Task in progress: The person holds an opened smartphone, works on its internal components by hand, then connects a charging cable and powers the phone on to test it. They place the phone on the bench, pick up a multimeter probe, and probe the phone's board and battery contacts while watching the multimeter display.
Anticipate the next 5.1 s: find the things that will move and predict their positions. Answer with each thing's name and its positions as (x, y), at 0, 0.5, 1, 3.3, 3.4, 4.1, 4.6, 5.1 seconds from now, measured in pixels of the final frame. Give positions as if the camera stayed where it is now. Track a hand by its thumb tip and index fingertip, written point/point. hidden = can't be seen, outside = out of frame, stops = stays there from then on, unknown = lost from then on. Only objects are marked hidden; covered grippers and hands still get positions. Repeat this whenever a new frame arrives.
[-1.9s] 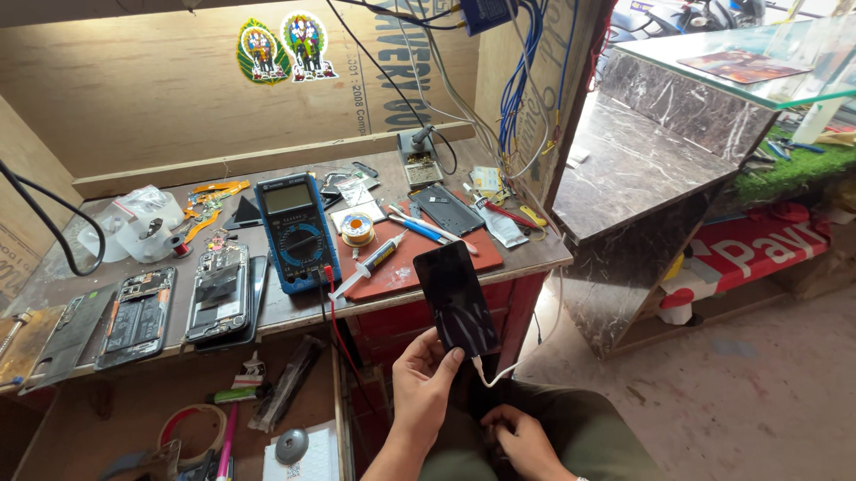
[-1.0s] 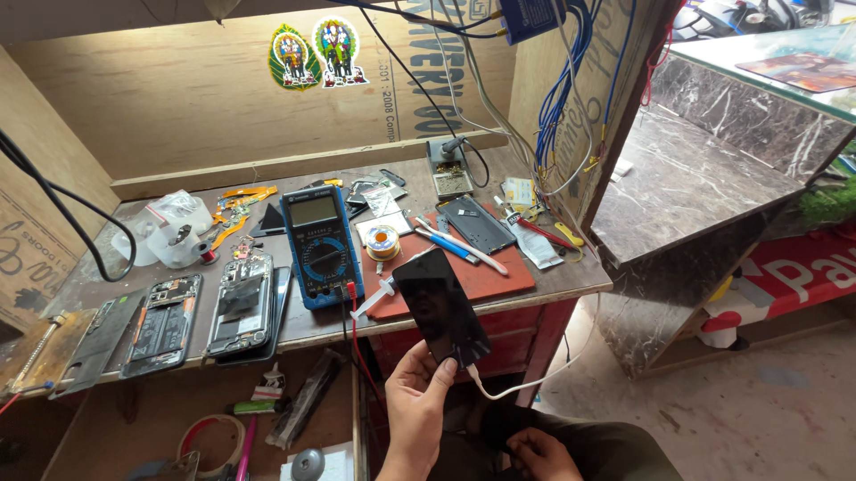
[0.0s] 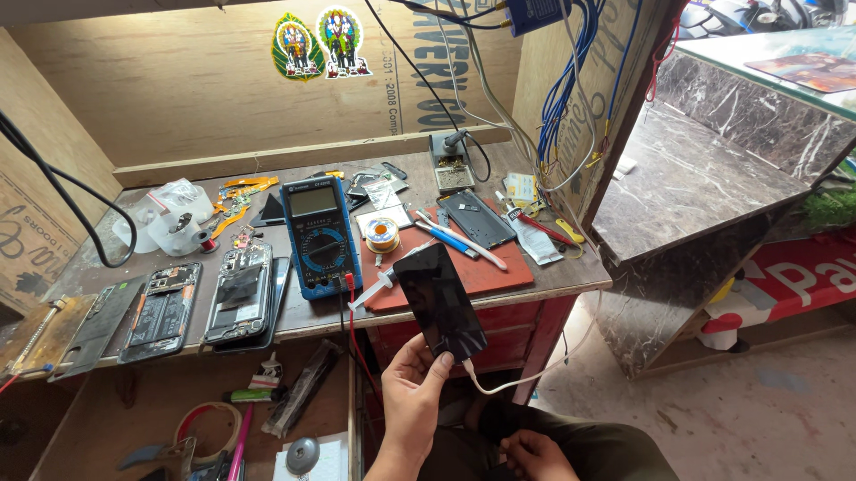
black smartphone with open back: (439, 303) (440, 303) (440, 303) (446, 302) (445, 302) (444, 303) (441, 305) (451, 316)
right hand: (494, 432)/(493, 443) (497, 432)/(492, 443) (497, 432)/(490, 440) (480, 427)/(480, 438) (484, 431)/(483, 442) (492, 434)/(487, 441) (512, 439)/(507, 442) (492, 374)/(496, 321)

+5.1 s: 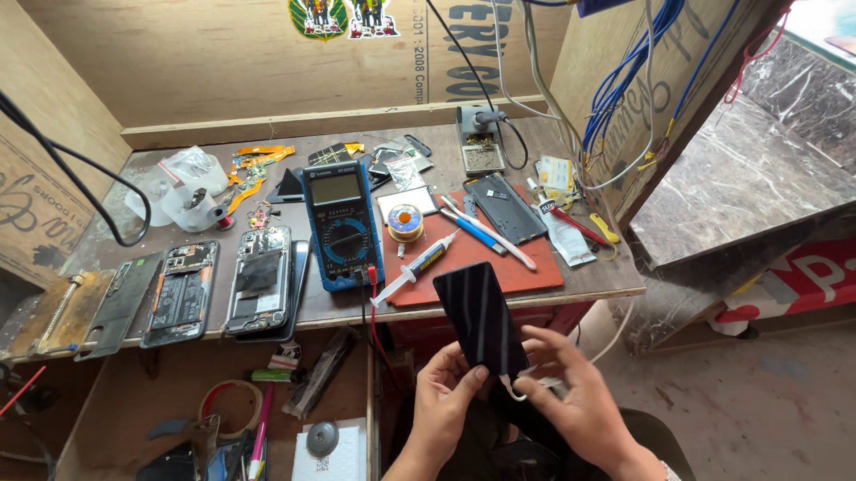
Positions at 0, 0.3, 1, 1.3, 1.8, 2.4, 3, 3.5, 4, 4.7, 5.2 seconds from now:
black smartphone with open back: (480, 321) (487, 328) (493, 304) (475, 322) (436, 308) (446, 313) (400, 296) (461, 311) (482, 328) (541, 320) (545, 332)
white charging cable: (524, 394) (531, 406) (542, 391) (542, 385) (539, 367) (534, 367) (541, 383) (586, 365) hidden hidden hidden
flux syringe: (415, 267) (415, 267) (415, 267) (415, 267) (415, 267) (415, 267) (415, 267) (415, 267) (415, 267) (424, 256) (431, 191)
left hand: (485, 369)/(482, 348) (493, 378)/(490, 357) (501, 363)/(496, 333) (498, 371)/(489, 352) (478, 345)/(463, 331) (482, 343)/(470, 327) (443, 330)/(427, 314) (493, 357)/(478, 330) (511, 384)/(503, 356) (431, 275)/(422, 251) (428, 209)/(419, 203)
right hand: (523, 387)/(528, 333) (515, 381)/(515, 342) (523, 361)/(522, 327) (515, 375)/(511, 336) (519, 376)/(522, 348) (532, 378)/(511, 346) (549, 399)/(529, 351) (535, 408)/(520, 379) (525, 380)/(514, 353) (569, 370)/(562, 344) (577, 382)/(567, 357)

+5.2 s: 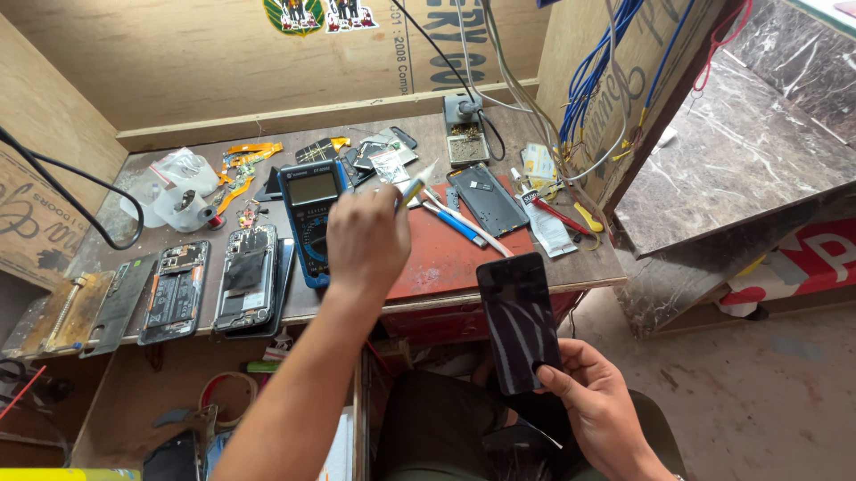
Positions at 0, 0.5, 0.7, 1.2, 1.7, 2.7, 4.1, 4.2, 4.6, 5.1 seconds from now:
black smartphone with open back: (519, 323) (527, 334) (519, 327) (470, 253) (452, 259) (436, 322) (481, 325) (481, 318) (489, 300) (524, 322)
flux syringe: (409, 190) (415, 167) (417, 172) (395, 177) stops
left hand: (402, 209)/(394, 204) (402, 167)/(401, 160) (400, 172)/(399, 163) (363, 208)/(359, 199) (406, 316)/(385, 288) (442, 332)/(452, 315) (393, 363)/(387, 343) (419, 355)/(403, 320) (412, 327)/(406, 291) (460, 271)/(465, 259)
right hand: (546, 371)/(540, 346) (552, 381)/(548, 358) (547, 373)/(543, 351) (511, 277)/(510, 257) (483, 283)/(481, 265) (490, 342)/(477, 332) (530, 335)/(525, 328) (532, 329)/(526, 321) (540, 318)/(537, 306) (575, 344)/(576, 330)

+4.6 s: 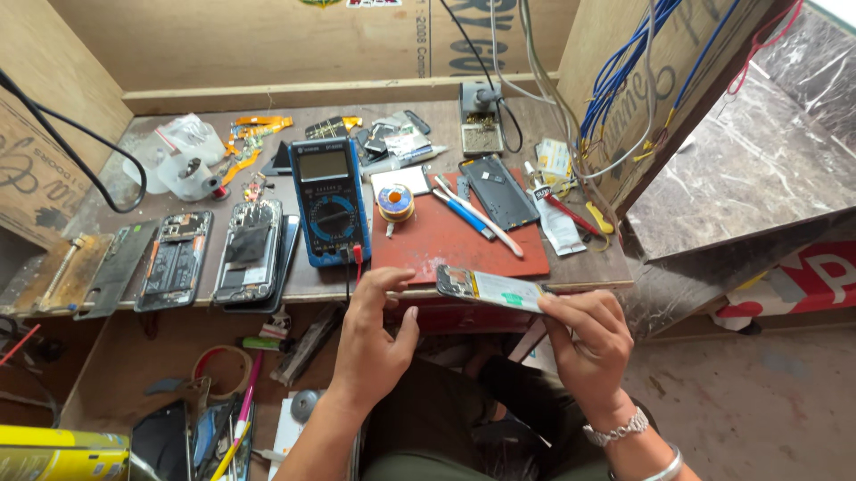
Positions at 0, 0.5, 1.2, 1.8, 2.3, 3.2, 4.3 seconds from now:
black smartphone with open back: (495, 290) (527, 315) (534, 317) (537, 320) (532, 321) (493, 255) (493, 254)
pink toothbrush: (480, 218) (480, 218) (495, 215) (474, 215) (462, 203) (490, 211) (493, 302)
blue-handled craft knife: (465, 215) (465, 215) hidden hidden (440, 177) (455, 195) (455, 195)
left hand: (415, 311)/(413, 275) (467, 259)/(473, 248) (497, 225)/(501, 213) (479, 237)/(485, 225) (458, 223)/(464, 213) (454, 238)/(457, 225) (491, 331)/(485, 323)
right hand: (545, 312)/(544, 300) (577, 341)/(580, 326) (581, 345)/(586, 328) (588, 348)/(591, 332) (584, 351)/(587, 334) (545, 275)/(535, 259) (542, 293)/(533, 271)

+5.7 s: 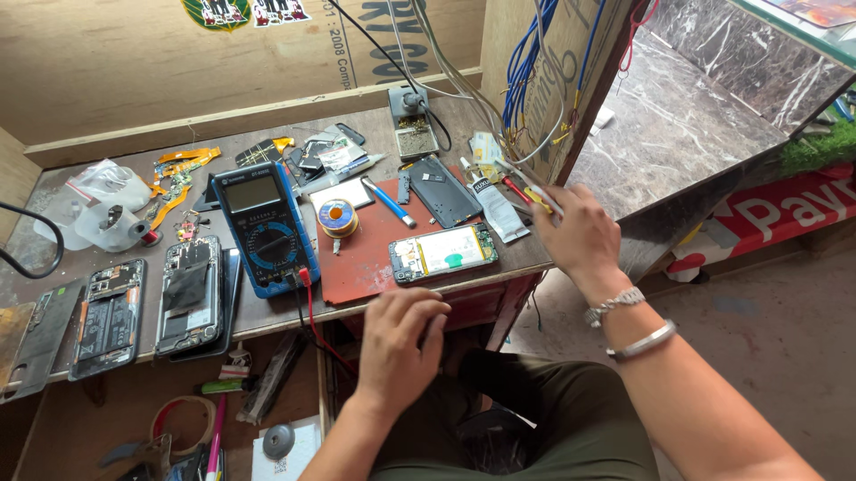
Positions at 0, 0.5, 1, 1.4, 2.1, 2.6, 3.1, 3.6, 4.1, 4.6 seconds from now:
pink toothbrush: (530, 188) (518, 196) (500, 184) (507, 184) stops
small black phone speaker cover: (404, 187) (404, 187) (404, 187) (404, 187) (408, 175) (407, 159) (491, 226) (517, 211) (495, 226) (489, 236)
left hand: (439, 317)/(441, 309) (404, 255)/(392, 240) (396, 249)/(387, 244) (396, 248)/(391, 245) (406, 188)/(398, 176) (410, 172)/(389, 157) (488, 249)/(477, 214) (475, 269)/(472, 250) (483, 269)/(482, 256) (481, 268)/(479, 257)
right hand: (539, 209)/(545, 197) (537, 217)/(533, 198) (517, 213)/(512, 203) (521, 219)/(513, 211) (526, 222)/(517, 215) (527, 222)/(518, 216) (498, 238)/(495, 202) (520, 208)/(517, 180) (498, 222)/(491, 203) (489, 231)/(480, 214)

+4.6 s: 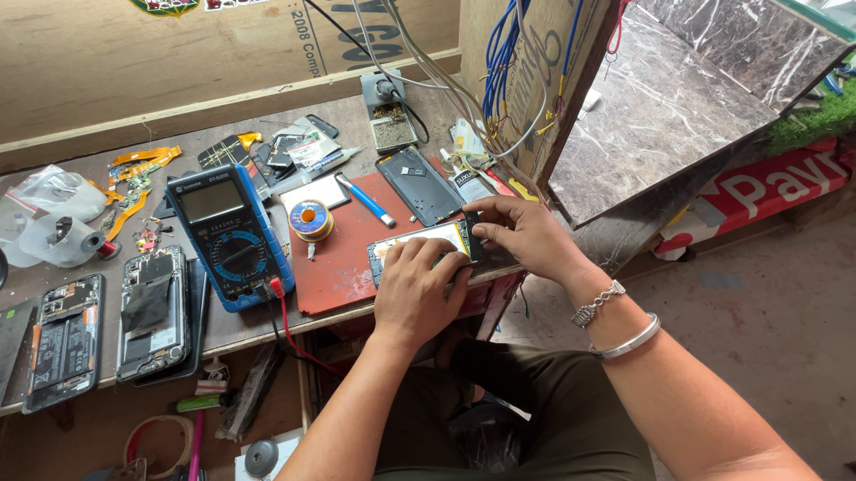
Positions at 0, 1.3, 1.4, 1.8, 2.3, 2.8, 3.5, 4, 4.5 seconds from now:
right hand: (474, 230)/(464, 212) (471, 232)/(464, 220) (470, 233)/(464, 222) (476, 244)/(466, 223) (474, 246)/(465, 226) (492, 224)/(483, 211) (478, 248)/(480, 222) (482, 231)/(471, 228) (472, 235)/(467, 239)

